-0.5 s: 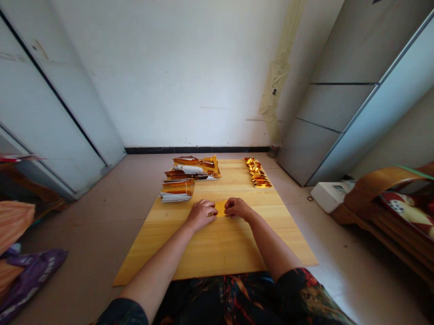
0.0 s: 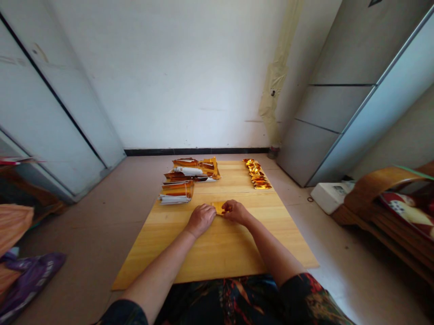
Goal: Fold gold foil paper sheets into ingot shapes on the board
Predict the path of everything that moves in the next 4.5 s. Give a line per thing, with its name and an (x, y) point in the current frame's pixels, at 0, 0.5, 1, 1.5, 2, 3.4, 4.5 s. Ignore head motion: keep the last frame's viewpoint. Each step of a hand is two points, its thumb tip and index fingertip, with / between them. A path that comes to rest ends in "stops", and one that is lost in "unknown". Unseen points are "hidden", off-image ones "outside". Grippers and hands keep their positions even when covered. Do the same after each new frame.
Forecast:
left hand: (216, 212)/(216, 215) (212, 207)/(213, 210) (212, 208)/(214, 202) (213, 208)/(215, 202) (215, 208)/(217, 210) (215, 215)/(220, 214) (212, 217)/(219, 217)
right hand: (225, 217)/(223, 211) (231, 211)/(230, 214) (231, 205)/(233, 208) (234, 207)/(233, 209) (234, 207)/(234, 209) (232, 210)/(228, 211) (228, 213)/(228, 209)

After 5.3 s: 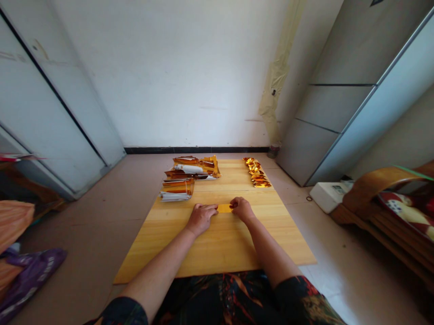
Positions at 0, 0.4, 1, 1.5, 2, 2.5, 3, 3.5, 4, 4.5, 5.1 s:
left hand: (212, 214)/(218, 215) (211, 214)/(218, 215) (215, 211)/(218, 212) (214, 212)/(215, 210) (205, 212)/(210, 207) (214, 212)/(214, 205) (214, 212)/(216, 213) (215, 216)/(219, 217) (218, 217)/(220, 215) (218, 212)/(219, 217) (217, 210)/(215, 214)
right hand: (235, 209)/(231, 205) (242, 207)/(236, 204) (224, 208)/(222, 204) (224, 208)/(223, 204) (223, 207)/(223, 204) (229, 205)/(228, 199) (231, 211)/(228, 212) (227, 218)/(228, 220) (232, 216)/(230, 219) (233, 211)/(235, 216) (236, 211)/(234, 210)

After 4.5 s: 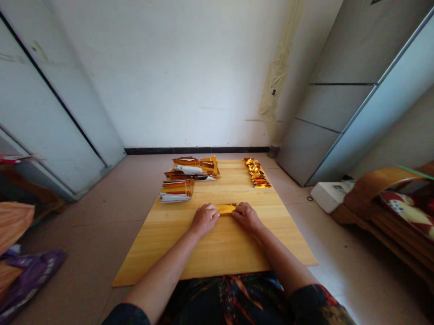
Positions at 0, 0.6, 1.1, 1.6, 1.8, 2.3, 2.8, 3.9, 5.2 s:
right hand: (233, 212)/(235, 217) (236, 211)/(234, 211) (235, 209)/(238, 210) (236, 209)/(238, 209) (236, 209)/(238, 209) (237, 209)/(238, 209) (234, 209)/(231, 212) (233, 210)/(234, 206) (233, 215)/(235, 209)

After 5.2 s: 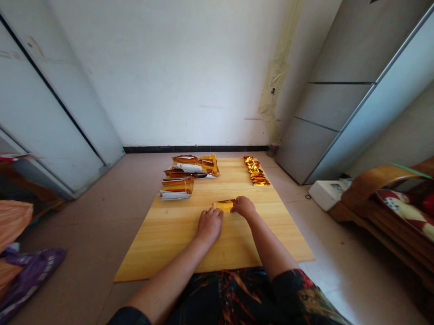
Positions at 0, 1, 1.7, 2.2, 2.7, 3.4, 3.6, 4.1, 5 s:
left hand: (220, 217)/(223, 216) (220, 208)/(220, 210) (215, 209)/(218, 207) (211, 208)/(216, 205) (217, 211)/(218, 207) (215, 212)/(219, 212) (218, 210)/(218, 212) (216, 210)/(215, 206) (213, 216)/(220, 214)
right hand: (232, 212)/(234, 207) (231, 209)/(227, 206) (229, 209)/(228, 206) (228, 208)/(228, 206) (236, 202)/(232, 200) (233, 206)/(231, 206) (232, 208)/(231, 207) (229, 209)/(230, 208) (235, 221)/(233, 220)

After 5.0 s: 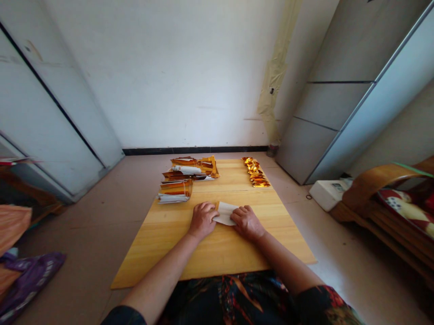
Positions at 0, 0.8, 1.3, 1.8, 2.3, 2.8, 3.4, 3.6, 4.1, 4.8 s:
left hand: (212, 219)/(220, 216) (220, 219)/(221, 217) (220, 220)/(221, 213) (219, 219)/(221, 213) (221, 218)/(223, 219) (220, 218)/(222, 218) (225, 225)/(229, 223) (226, 226)/(229, 221) (228, 227)/(231, 220) (230, 223)/(231, 221)
right hand: (234, 224)/(233, 222) (235, 209)/(234, 201) (236, 213)/(229, 205) (227, 220)/(225, 213) (227, 220)/(226, 218) (246, 215)/(239, 212) (236, 222)/(231, 219) (236, 225)/(231, 219) (234, 228)/(232, 219) (232, 222)/(233, 219)

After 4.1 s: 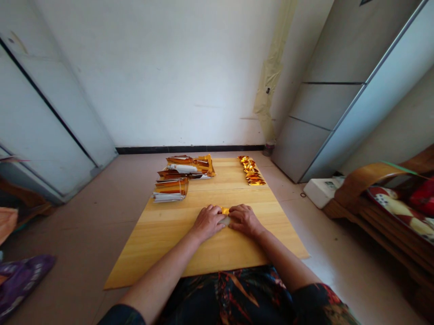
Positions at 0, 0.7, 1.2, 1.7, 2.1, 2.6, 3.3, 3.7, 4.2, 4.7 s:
left hand: (224, 225)/(227, 218) (225, 221)/(227, 219) (225, 220)/(227, 220) (221, 217)/(223, 221) (220, 216)/(221, 219) (221, 216)/(221, 218) (219, 218)/(224, 219) (220, 219)/(225, 221) stops
right hand: (229, 226)/(227, 216) (228, 220)/(229, 217) (231, 218)/(228, 217) (230, 213)/(229, 215) (230, 213)/(229, 215) (229, 213)/(230, 215) (229, 214)/(230, 215) (231, 212)/(229, 214) (227, 216)/(229, 214) (233, 212)/(229, 214)

